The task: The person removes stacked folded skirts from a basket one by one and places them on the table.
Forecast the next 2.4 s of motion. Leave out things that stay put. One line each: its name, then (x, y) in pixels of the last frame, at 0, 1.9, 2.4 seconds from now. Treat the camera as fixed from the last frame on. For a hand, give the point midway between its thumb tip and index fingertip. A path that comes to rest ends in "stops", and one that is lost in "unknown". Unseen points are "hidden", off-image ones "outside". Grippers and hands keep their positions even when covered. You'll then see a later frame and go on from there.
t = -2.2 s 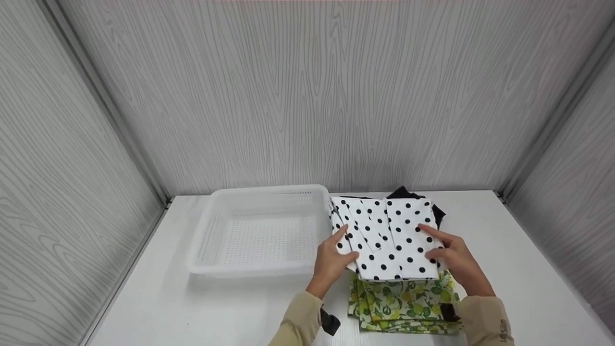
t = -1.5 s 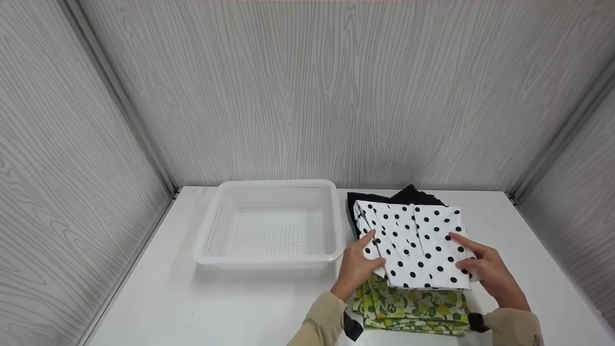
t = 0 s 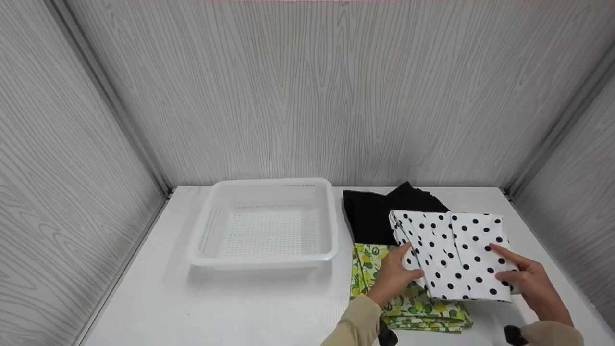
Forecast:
white skirt with black polka dots: (454, 255) (502, 274) hidden
left hand: (413, 251) (458, 296) unknown
right hand: (485, 254) (554, 276) unknown

